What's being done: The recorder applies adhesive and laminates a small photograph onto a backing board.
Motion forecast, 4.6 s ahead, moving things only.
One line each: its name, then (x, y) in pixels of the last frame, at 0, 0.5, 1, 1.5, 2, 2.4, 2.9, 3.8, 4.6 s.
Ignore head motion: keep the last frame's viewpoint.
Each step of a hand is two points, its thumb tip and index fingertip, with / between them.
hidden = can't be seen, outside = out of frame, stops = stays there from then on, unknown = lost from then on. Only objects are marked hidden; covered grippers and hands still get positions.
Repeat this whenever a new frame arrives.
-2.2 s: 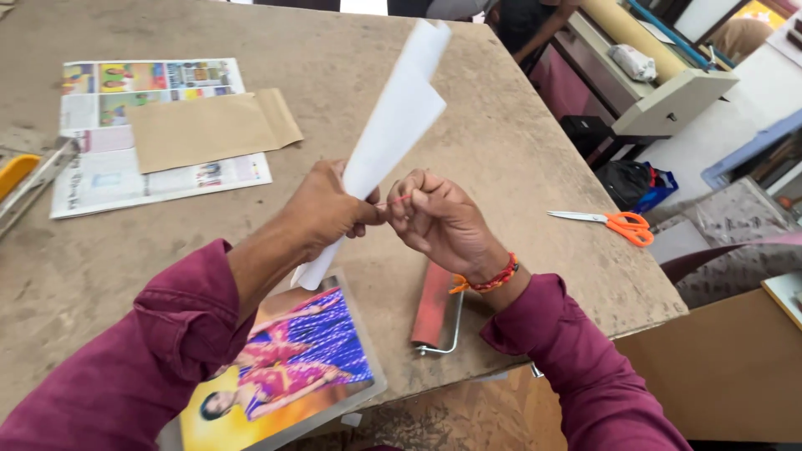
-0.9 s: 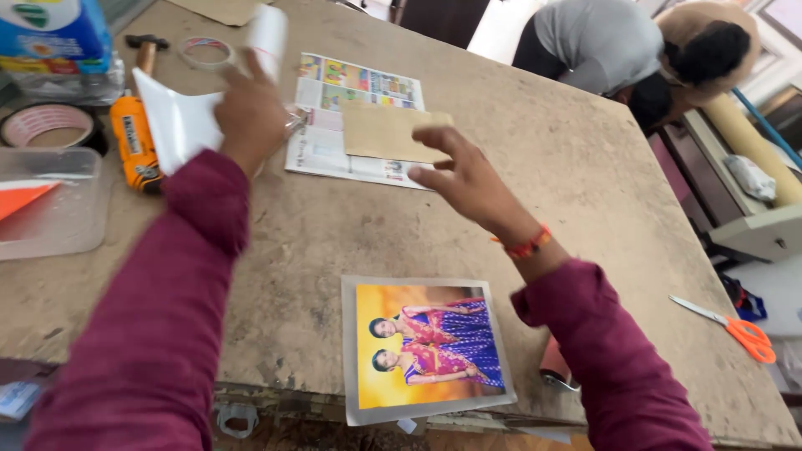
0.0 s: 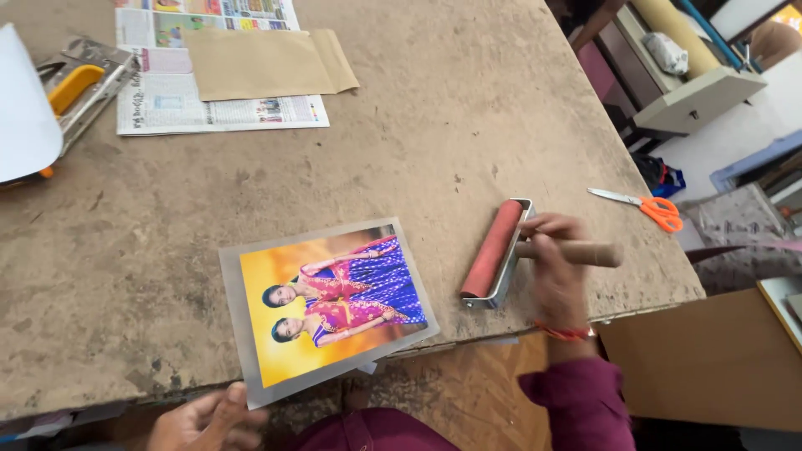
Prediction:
laminated photograph of two women: (331, 304) (339, 289) (336, 296) (339, 298) (340, 302) (339, 305) (339, 271) (311, 273) (321, 264)
red roller with wooden handle: (501, 252) (481, 246) (493, 267) (511, 264) (504, 264) (517, 266) (453, 241) (199, 276) (350, 248)
left hand: (241, 383)/(238, 408) (276, 373)/(288, 377) (254, 360)/(243, 370) (266, 252)/(251, 244) (264, 252)/(253, 252) (286, 259)/(271, 210) (335, 293)/(313, 236) (167, 265)/(148, 223) (293, 298)/(270, 250)
right hand: (540, 240)/(550, 232) (551, 199)/(537, 223) (505, 184)/(514, 204) (464, 210)/(486, 220) (498, 198)/(514, 217) (529, 202)/(542, 224) (483, 213)/(495, 235) (208, 241)/(235, 247) (406, 181)/(413, 208)

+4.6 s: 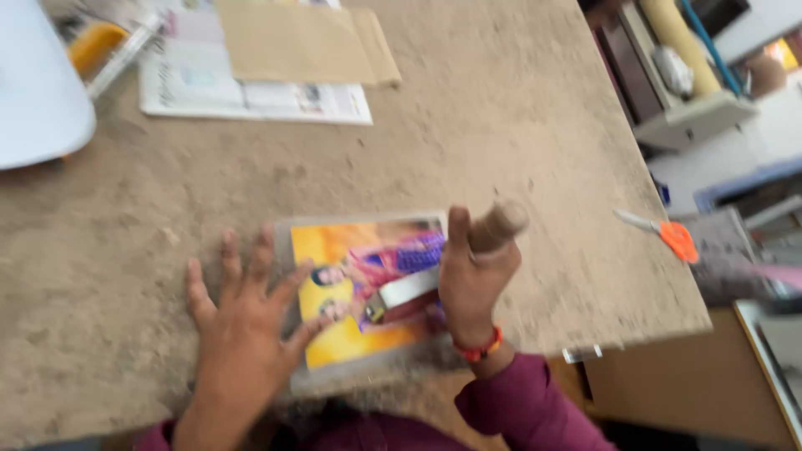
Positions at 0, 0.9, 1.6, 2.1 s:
red roller with wooden handle: (429, 288) (308, 345) (391, 325) (456, 259)
left hand: (333, 318)/(310, 263) (231, 288)/(199, 241) (247, 279)/(189, 238) (242, 281)/(187, 237)
right hand: (464, 204)/(465, 231) (279, 298)/(300, 298) (324, 282)/(347, 287) (409, 204)/(420, 209)

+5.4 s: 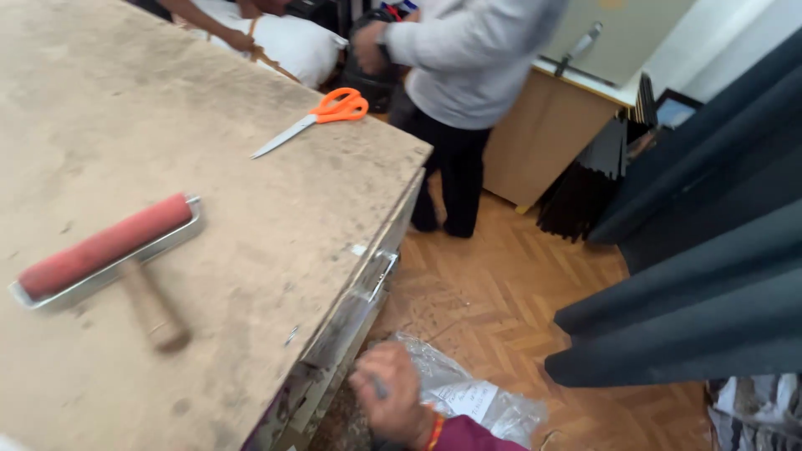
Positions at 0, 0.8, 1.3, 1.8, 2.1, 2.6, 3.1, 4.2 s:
clear plastic bag with paper label: (474, 395) (474, 395) (446, 373) (467, 356) (492, 359) (518, 401) outside outside
left hand: (301, 383)/(284, 318) outside unknown
right hand: (356, 382)/(360, 371) outside (475, 406)/(491, 440) (474, 434)/(480, 423) outside outside outside outside

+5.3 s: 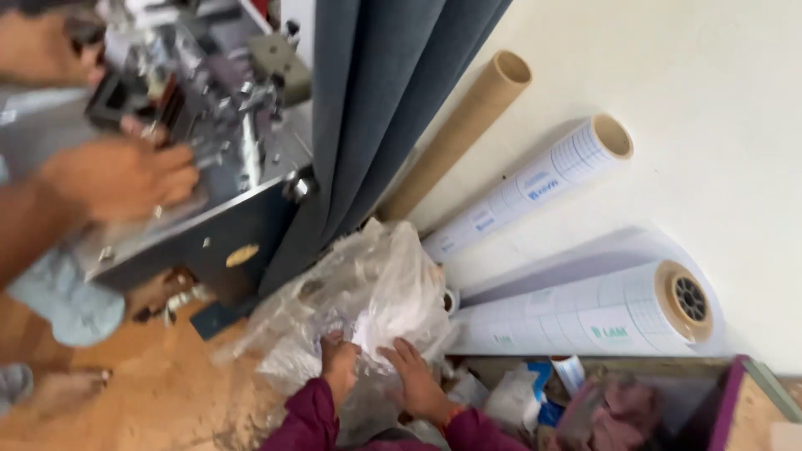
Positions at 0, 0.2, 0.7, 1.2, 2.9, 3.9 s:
clear plastic bag with paper label: (351, 319) (341, 300) (332, 317) (341, 305) hidden hidden
left hand: (356, 337)/(343, 322) (360, 302)/(347, 287) unknown
right hand: (384, 376)/(377, 335) (377, 311)/(393, 281) (326, 289)/(328, 273) (378, 286)/(378, 278) outside outside

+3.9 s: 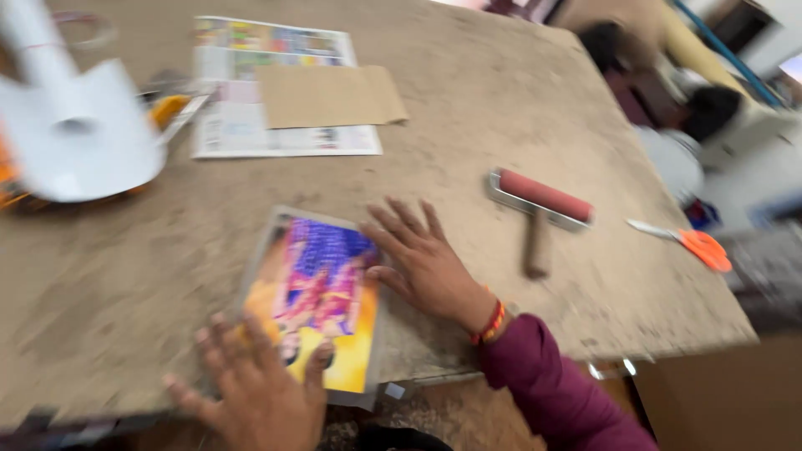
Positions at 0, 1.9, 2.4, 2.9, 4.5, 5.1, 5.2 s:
laminated photograph of two women: (316, 303) hidden (343, 264) (343, 264) (343, 264) (361, 293) (369, 295)
worn wooden drawer with metal handle: (612, 368) (709, 359) (686, 355) (686, 355) (686, 355) hidden hidden
blue utility knife: hidden hidden hidden hidden (706, 317) (467, 333) (451, 342)
right hand: (376, 276)/(366, 229) (688, 384)/(687, 367) (516, 363)/(504, 359) (501, 363)/(484, 357) (706, 328)/(703, 316) (485, 332)/(455, 335) (465, 333)/(436, 345)

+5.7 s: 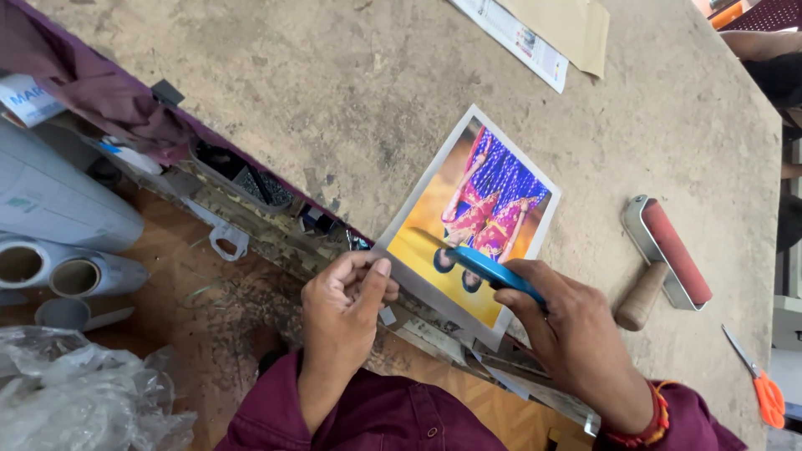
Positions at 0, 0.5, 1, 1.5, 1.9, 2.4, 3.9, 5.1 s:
laminated photograph of two women: (472, 222) (474, 221) (480, 222) (487, 229) (494, 233) (494, 233) (485, 263) (474, 261)
blue utility knife: (496, 274) (469, 277) (455, 272) (497, 294) (493, 279) (538, 335) (535, 334) (515, 314)
left hand: (386, 263)/(389, 265) (389, 266)/(392, 273) (392, 267)/(395, 277) (399, 268)/(400, 282) (468, 186)/(438, 163) (491, 244)/(508, 181) (502, 275)/(528, 209) (486, 282)/(507, 209)
right hand: (501, 293)/(508, 277) (486, 307)/(477, 264) (496, 309)/(437, 247) (529, 346)/(480, 270) (530, 329)/(478, 261) (561, 373)/(515, 315) (511, 364)/(489, 316) (492, 341)/(455, 286)

